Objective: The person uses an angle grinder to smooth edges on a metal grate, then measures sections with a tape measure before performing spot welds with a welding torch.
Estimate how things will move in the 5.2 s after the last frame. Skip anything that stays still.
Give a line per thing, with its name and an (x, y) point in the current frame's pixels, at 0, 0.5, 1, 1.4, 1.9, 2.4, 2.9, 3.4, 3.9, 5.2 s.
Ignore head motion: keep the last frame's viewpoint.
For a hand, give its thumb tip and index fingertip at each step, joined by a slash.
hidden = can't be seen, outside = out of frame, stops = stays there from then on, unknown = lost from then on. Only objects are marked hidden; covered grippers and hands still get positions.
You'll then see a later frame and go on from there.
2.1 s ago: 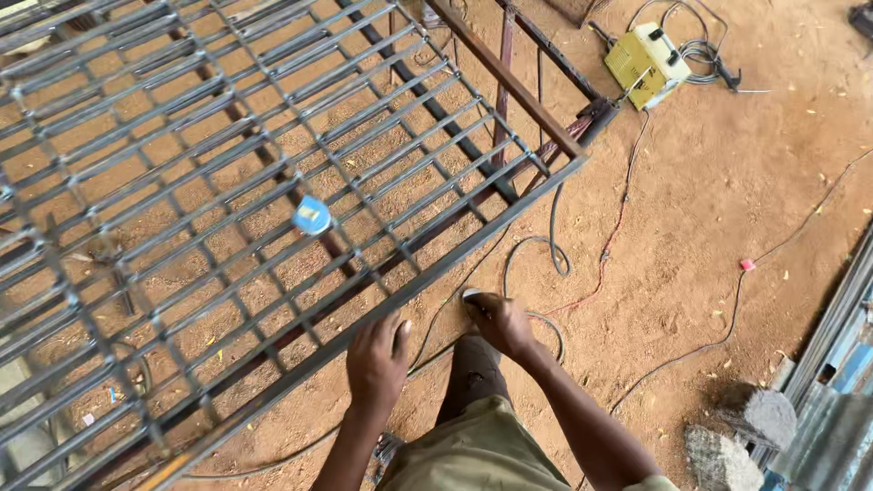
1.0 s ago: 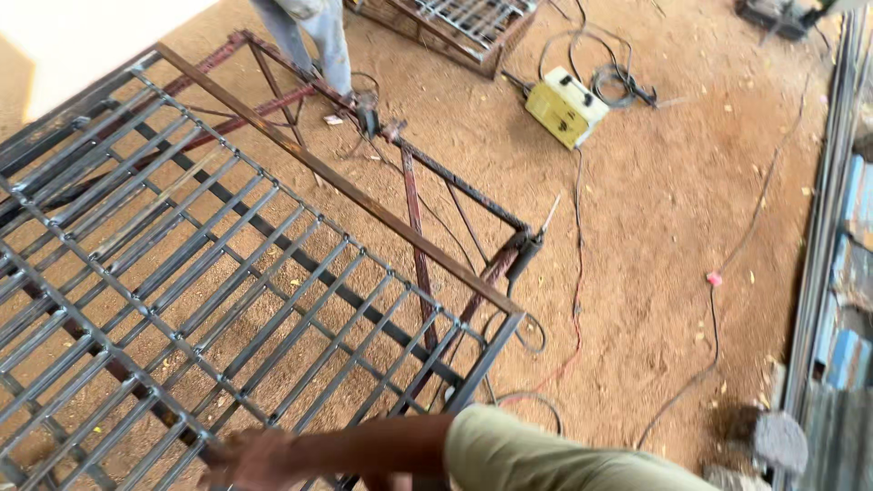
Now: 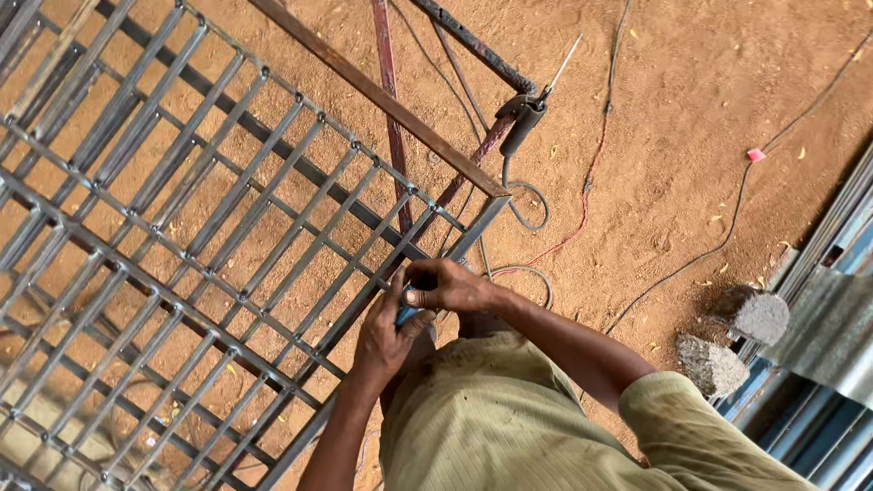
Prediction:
blue tape measure: (408, 308) (319, 319) (347, 268) (350, 272) (355, 277) (355, 277) (350, 276) (429, 268) (522, 250) (467, 269)
left hand: (426, 321)/(392, 275) (331, 307)/(322, 309) (357, 255)/(348, 255) (359, 254)/(350, 252) (363, 257)/(354, 255) (364, 257)/(357, 255) (362, 253)/(351, 250) (400, 267)/(374, 251) (387, 282)/(370, 269) (384, 276)/(372, 271)
right hand: (409, 305)/(403, 287) (428, 222)/(433, 215) (400, 242)/(415, 238) (399, 254)/(399, 225) (402, 253)/(402, 224) (403, 253)/(401, 222) (398, 253)/(401, 221) (432, 263)/(421, 251) (513, 254)/(513, 245) (493, 282)/(469, 280)

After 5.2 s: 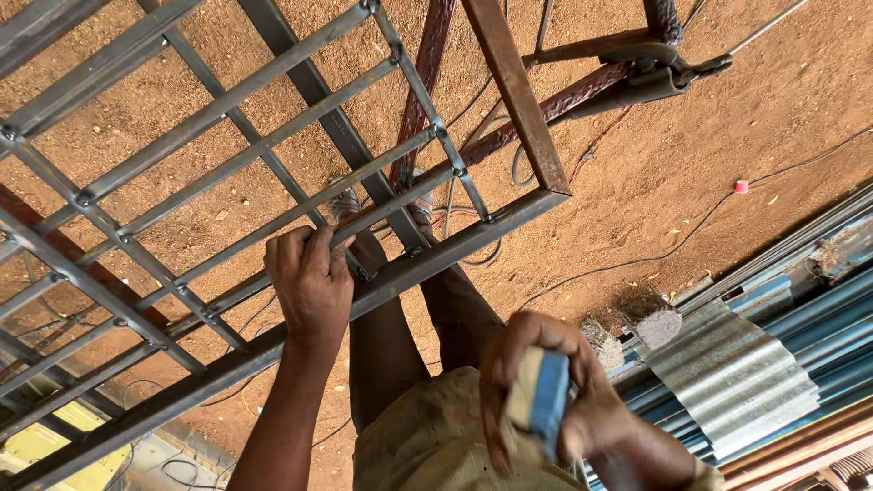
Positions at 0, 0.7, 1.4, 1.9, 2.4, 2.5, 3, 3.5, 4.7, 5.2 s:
blue tape measure: (537, 402) (403, 348) (300, 307) (265, 178) (258, 186) (260, 188) (263, 190) (262, 193) (381, 319) (379, 281)
left hand: (345, 240)/(330, 227) (341, 247)/(329, 227) (349, 268)/(335, 241) (352, 254)/(320, 224) (363, 253)/(311, 218) (365, 252)/(309, 215) (367, 252)/(312, 212) (356, 245)/(306, 210) (343, 240)/(338, 232) (357, 240)/(338, 246)
right hand: (573, 439)/(512, 380) outside (313, 285)/(307, 253) (272, 151)/(288, 136) (264, 162)/(280, 155) (268, 162)/(288, 156) (275, 168)/(293, 161) (281, 172)/(284, 165) (390, 295)/(384, 279) (390, 261)/(375, 253)

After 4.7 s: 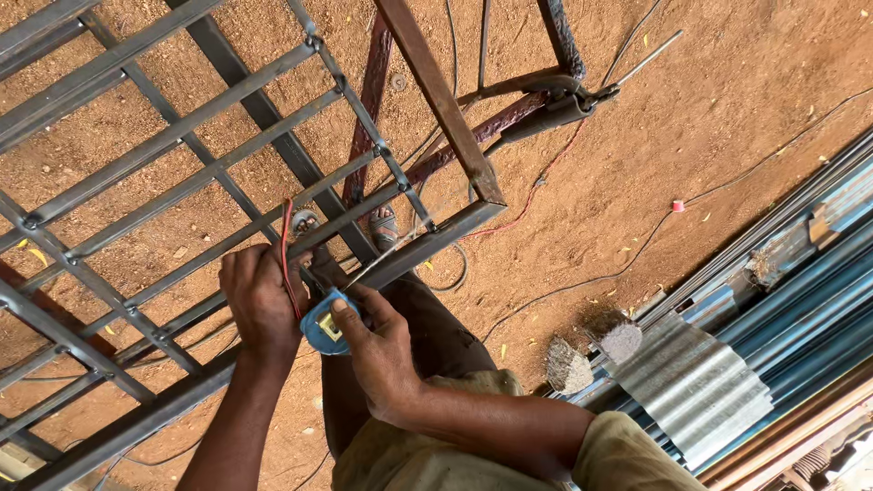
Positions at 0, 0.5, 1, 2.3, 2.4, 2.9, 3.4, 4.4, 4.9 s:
blue tape measure: (330, 323) (330, 284) (327, 272) (330, 279) (329, 277) (333, 281) (332, 278) (246, 161) (22, 280)
left hand: (293, 251)/(289, 244) (307, 250)/(289, 258) (301, 255)/(285, 257) (298, 257)/(288, 247) (298, 258)/(287, 248) (297, 257)/(289, 245) (297, 254)/(287, 240) (280, 261)/(271, 249) (290, 271)/(266, 260)
right hand: (337, 298)/(334, 287) (336, 267)/(325, 263) (332, 255)/(325, 250) (337, 255)/(331, 248) (338, 256)/(333, 248) (337, 254)/(331, 248) (335, 250)/(326, 246) (218, 190)/(207, 143) outside

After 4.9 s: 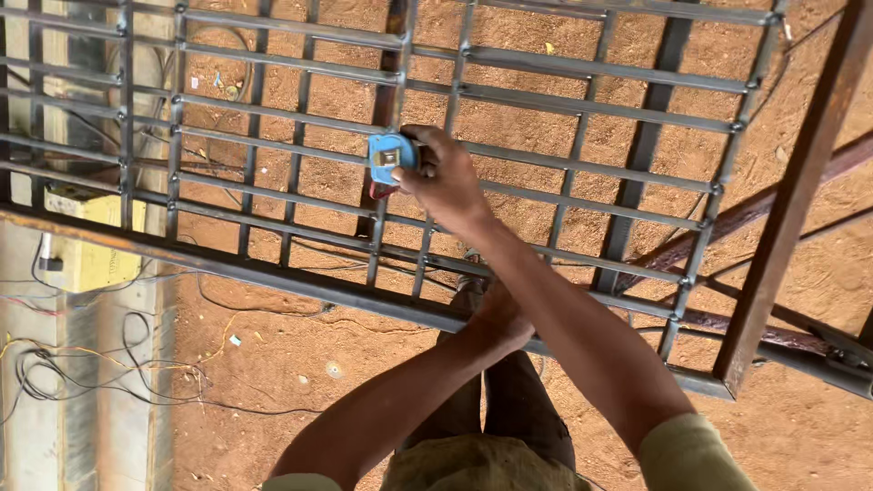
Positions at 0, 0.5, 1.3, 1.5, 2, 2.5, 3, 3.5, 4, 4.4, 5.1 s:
blue tape measure: (391, 158) (374, 142) stops
black welding electrode holder with rod: (835, 368) (835, 368) (835, 368) (835, 368) (834, 362) outside outside outside (838, 359) (814, 362) (814, 362)
left hand: (554, 299)/(549, 279) (564, 311)/(549, 271) (538, 284)/(552, 272) (536, 285)/(554, 272) (536, 285)/(554, 273) (533, 284)/(551, 273) (534, 282)/(550, 271) (544, 284)/(552, 279) (532, 282)/(538, 276) (549, 294)/(538, 280) (548, 274)/(536, 282)
right hand: (398, 169)/(403, 133) (403, 160)/(412, 133) (789, 402)/(807, 397) (795, 377)/(828, 372) (816, 361)/(837, 356) outside outside (872, 401)/outside (803, 351)/(839, 344) (731, 380)/(768, 369) (446, 265)/(453, 254)

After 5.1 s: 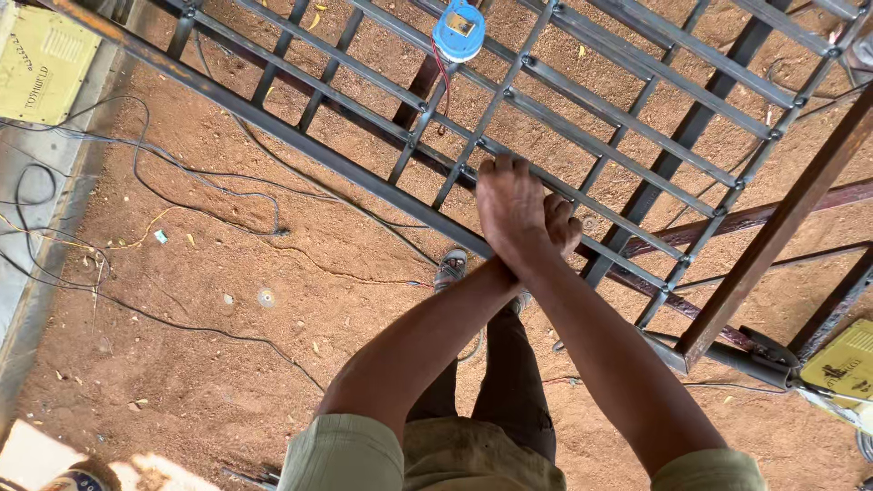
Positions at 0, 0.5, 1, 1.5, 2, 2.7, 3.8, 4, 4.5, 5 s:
blue tape measure: (458, 31) (458, 31) (458, 31) (458, 31) (458, 31) (458, 31) (458, 31) (458, 31) (444, 20) (602, 172)
left hand: (570, 230)/(559, 233) (566, 232)/(556, 234) (571, 238)/(561, 232) (574, 236)/(565, 228) (566, 237)/(563, 230) (565, 240)/(574, 233) (563, 234)/(578, 226) (565, 236)/(576, 227) (560, 245)/(562, 231) (572, 249)/(563, 230)
right hand: (487, 185)/(498, 176) (488, 183)/(491, 179) (492, 177)/(492, 174) (492, 179)/(492, 171) (503, 174)/(487, 187) (487, 176)/(492, 179) (491, 177)/(494, 188) (482, 190)/(483, 188) (449, 37)/outside (649, 180)/(632, 133)

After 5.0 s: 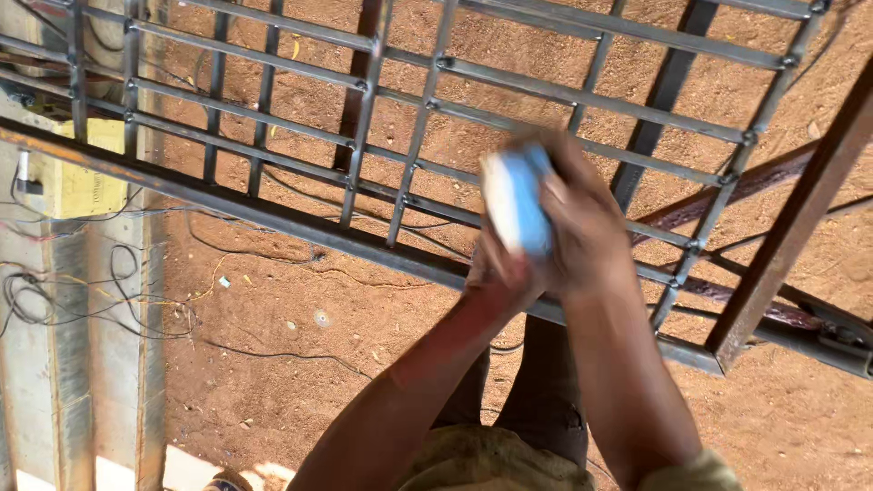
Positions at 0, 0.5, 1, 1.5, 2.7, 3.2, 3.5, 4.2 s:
blue tape measure: (518, 200) (561, 319) (615, 470) (567, 142) (608, 178) (608, 173) (611, 176) (528, 87)
left hand: (552, 257)/(537, 239) (535, 252)/(537, 233) (533, 261)/(537, 245) (535, 255)/(524, 239) (555, 247)/(548, 242) (552, 247)/(543, 241) (552, 246)/(545, 241) (539, 242)/(536, 231)
right hand: (535, 228)/(521, 161) outside outside (609, 159)/(610, 148) (649, 178)/(634, 165) (645, 178)/(632, 170) (648, 177)/(631, 168) (525, 93)/(539, 58)

